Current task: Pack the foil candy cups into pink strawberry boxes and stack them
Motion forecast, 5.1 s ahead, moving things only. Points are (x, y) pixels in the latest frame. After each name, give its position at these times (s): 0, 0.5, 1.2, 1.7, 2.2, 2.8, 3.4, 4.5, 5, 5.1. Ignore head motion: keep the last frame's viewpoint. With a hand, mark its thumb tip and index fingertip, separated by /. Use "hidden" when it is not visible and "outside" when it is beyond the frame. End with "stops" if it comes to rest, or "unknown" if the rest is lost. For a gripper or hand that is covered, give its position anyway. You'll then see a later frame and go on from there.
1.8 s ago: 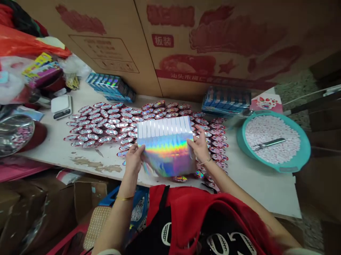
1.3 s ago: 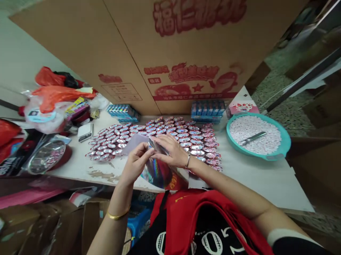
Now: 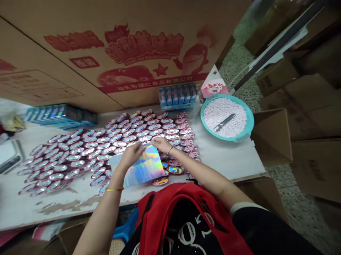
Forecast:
holographic sticker sheet: (139, 166) (141, 154) (142, 151) (140, 148) stops
holographic sticker strip: hidden hidden hidden (151, 131) (175, 157) (178, 163) (191, 169) (198, 176) stops
left hand: (146, 146)/(144, 149) (153, 137)/(153, 133) (150, 140)/(149, 134) (149, 136)/(149, 126) (170, 160)/(158, 147) (171, 162)/(168, 150) (182, 169)/(180, 168) (192, 174)/(190, 171) (173, 165)/(172, 164) (169, 165)/(169, 165)

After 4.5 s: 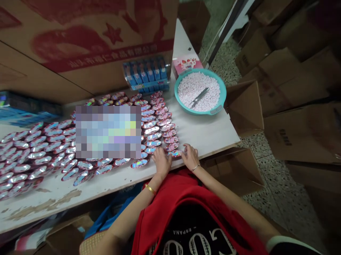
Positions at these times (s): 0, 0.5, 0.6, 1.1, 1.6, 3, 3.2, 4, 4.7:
holographic sticker sheet: (109, 132) (109, 132) (109, 132) (108, 129) (124, 133) (119, 129) (119, 130) (113, 125) (113, 125)
holographic sticker strip: hidden hidden hidden hidden hidden (124, 116) (113, 118) (152, 100) (155, 100)
left hand: (170, 153)/(167, 151) (145, 145)/(146, 144) (142, 145)/(143, 146) (123, 124)/(122, 121) (122, 113)/(124, 114) (123, 121)/(124, 110) (114, 121)/(104, 107) (148, 100)/(138, 94) (150, 101)/(143, 92)
right hand: (182, 151)/(181, 148) (168, 119)/(167, 117) (167, 115)/(166, 112) (170, 101)/(170, 102) (130, 106)/(132, 110) (132, 109)/(138, 115) (132, 110)/(136, 115) (158, 96)/(159, 101) (159, 99)/(160, 99)

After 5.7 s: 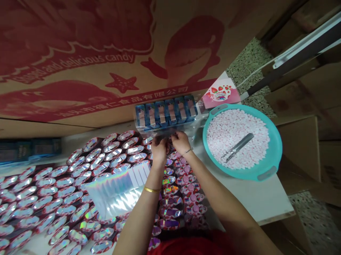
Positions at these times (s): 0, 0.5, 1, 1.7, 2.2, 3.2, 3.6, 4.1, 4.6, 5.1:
holographic sticker strip: (167, 140) (167, 139) (162, 137) (162, 136) (161, 137) (161, 139) (161, 138) (161, 137) (170, 159) (175, 168)
left hand: (167, 137)/(163, 136) (165, 133)/(163, 134) (157, 132)/(156, 132) (161, 138)/(161, 135) (159, 134)/(159, 131) (158, 136)/(159, 138) (164, 138)/(160, 141) (161, 146)/(160, 148) (168, 160)/(163, 166) (179, 166)/(170, 170)
right hand: (172, 135)/(167, 134) (169, 136)/(164, 133) (165, 132)/(160, 133) (165, 132)/(162, 132) (164, 137)/(161, 136) (163, 140)/(160, 142) (163, 138)/(163, 142) (165, 126)/(165, 134) (175, 147)/(171, 148) (178, 161)/(179, 164)

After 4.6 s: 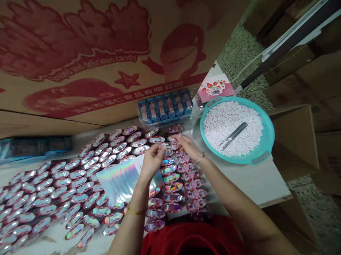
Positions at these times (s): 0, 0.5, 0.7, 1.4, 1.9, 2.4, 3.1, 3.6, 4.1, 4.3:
holographic sticker strip: (169, 144) (173, 151) (175, 148) (174, 132) (178, 141) (176, 133) stops
left hand: (167, 146)/(163, 153) (178, 151)/(169, 156) (177, 151)/(172, 153) (165, 129)/(169, 131) (179, 139)/(174, 142) (172, 133)/(170, 137) (171, 129)/(170, 131) (166, 132)/(164, 130) (129, 167)/(123, 157) (128, 170)/(128, 169)
right hand: (173, 135)/(170, 138) (176, 146)/(178, 151) (178, 145)/(182, 152) (182, 132)/(181, 138) (177, 140)/(179, 141) (182, 129)/(180, 132) (181, 126)/(180, 127) (183, 126)/(181, 123) (182, 125)/(183, 123) (163, 146)/(169, 134)

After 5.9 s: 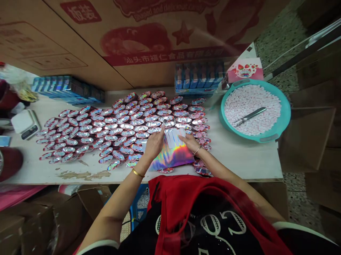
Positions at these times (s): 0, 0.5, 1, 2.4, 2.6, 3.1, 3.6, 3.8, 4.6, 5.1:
holographic sticker sheet: (170, 150) (166, 150) (158, 150) (158, 150) (158, 150) (158, 150) (158, 150) (164, 150) (169, 150) (170, 150)
holographic sticker strip: (165, 135) (155, 144) (185, 131) (199, 120) (197, 118) (195, 114) (195, 113) (198, 114) stops
left hand: (162, 138)/(164, 126) (155, 147)/(141, 134) (181, 132)/(166, 120) (194, 118)/(191, 111) (195, 115)/(192, 116) (191, 113)/(191, 115) (188, 113)/(187, 107) (165, 130)/(163, 123) (162, 156)/(163, 154) (158, 140)/(162, 130)
right hand: (177, 136)/(176, 137) (176, 136)/(175, 138) (194, 132)/(191, 136) (208, 114)/(207, 110) (207, 111)/(203, 114) (202, 109)/(201, 113) (204, 111)/(204, 106) (185, 122)/(185, 117) (167, 133)/(167, 137) (167, 133)/(167, 137)

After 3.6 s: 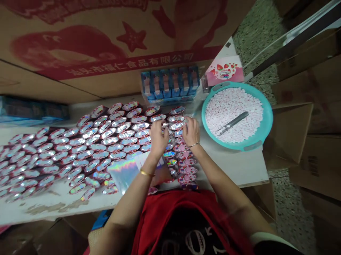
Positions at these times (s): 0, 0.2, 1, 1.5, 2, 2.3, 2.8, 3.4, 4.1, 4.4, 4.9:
holographic sticker sheet: (139, 171) (146, 170) (151, 170) (153, 169) (147, 172) (146, 170) (146, 170) (146, 170) (146, 170) (146, 170) (154, 169)
holographic sticker strip: hidden hidden hidden (140, 157) (127, 186) (158, 171) (184, 139) (184, 139) (183, 147) (183, 140) (184, 140)
left hand: (165, 129)/(164, 122) (141, 153)/(139, 143) (139, 184)/(141, 181) (134, 165)/(137, 152) (120, 192)/(93, 183) (151, 175)/(136, 159) (178, 142)/(170, 128) (177, 140)/(174, 131) (177, 149)/(177, 150) (178, 148)/(177, 148) (139, 163)/(132, 155)
right hand: (184, 124)/(184, 117) (162, 142)/(162, 134) (145, 154)/(147, 157) (145, 154)/(146, 157) (141, 160)/(141, 154) (164, 171)/(166, 170) (190, 137)/(191, 141) (194, 137)/(194, 131) (189, 146)/(189, 148) (189, 144)/(187, 143) (183, 153)/(182, 146)

